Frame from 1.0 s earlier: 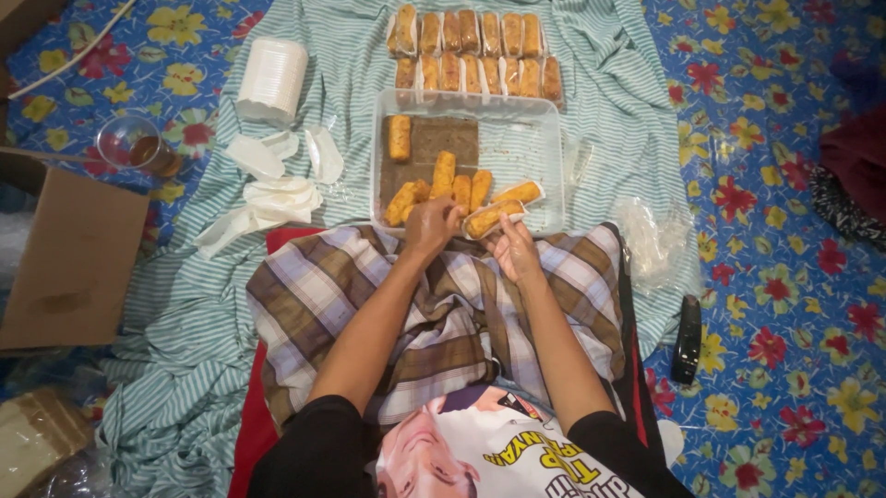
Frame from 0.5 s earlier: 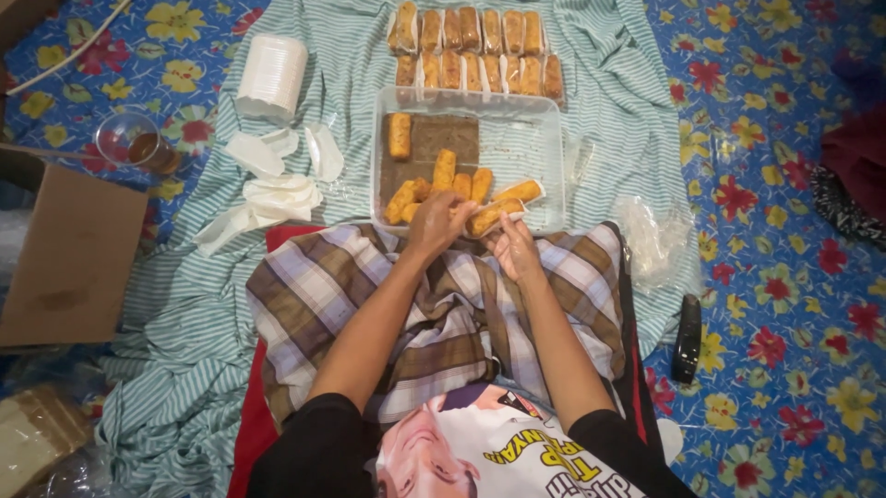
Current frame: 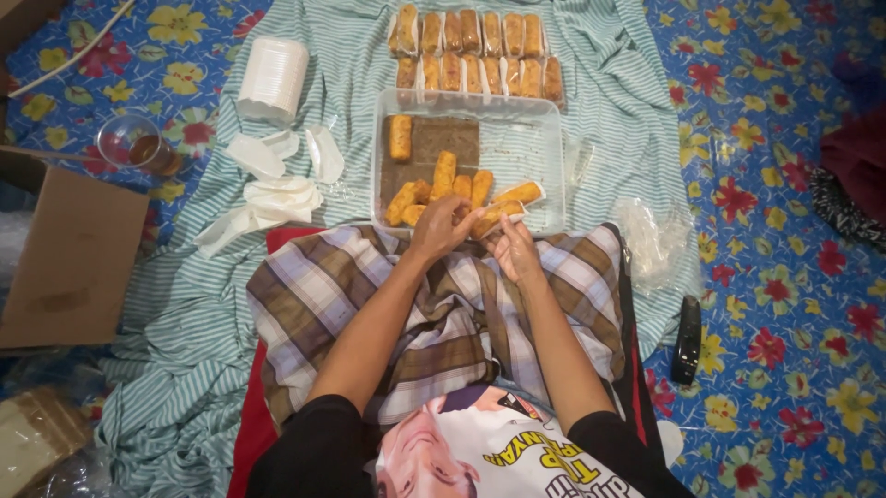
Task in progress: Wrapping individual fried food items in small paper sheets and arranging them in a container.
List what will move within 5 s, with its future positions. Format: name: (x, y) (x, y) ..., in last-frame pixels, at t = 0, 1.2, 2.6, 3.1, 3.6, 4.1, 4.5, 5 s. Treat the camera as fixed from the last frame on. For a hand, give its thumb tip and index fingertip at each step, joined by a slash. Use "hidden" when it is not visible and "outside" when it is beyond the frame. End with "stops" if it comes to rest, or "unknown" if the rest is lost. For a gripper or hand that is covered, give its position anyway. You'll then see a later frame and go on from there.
left hand: (482, 215)/(469, 207) (481, 217)/(471, 216) (482, 223)/(473, 218) (485, 233)/(477, 217) stops

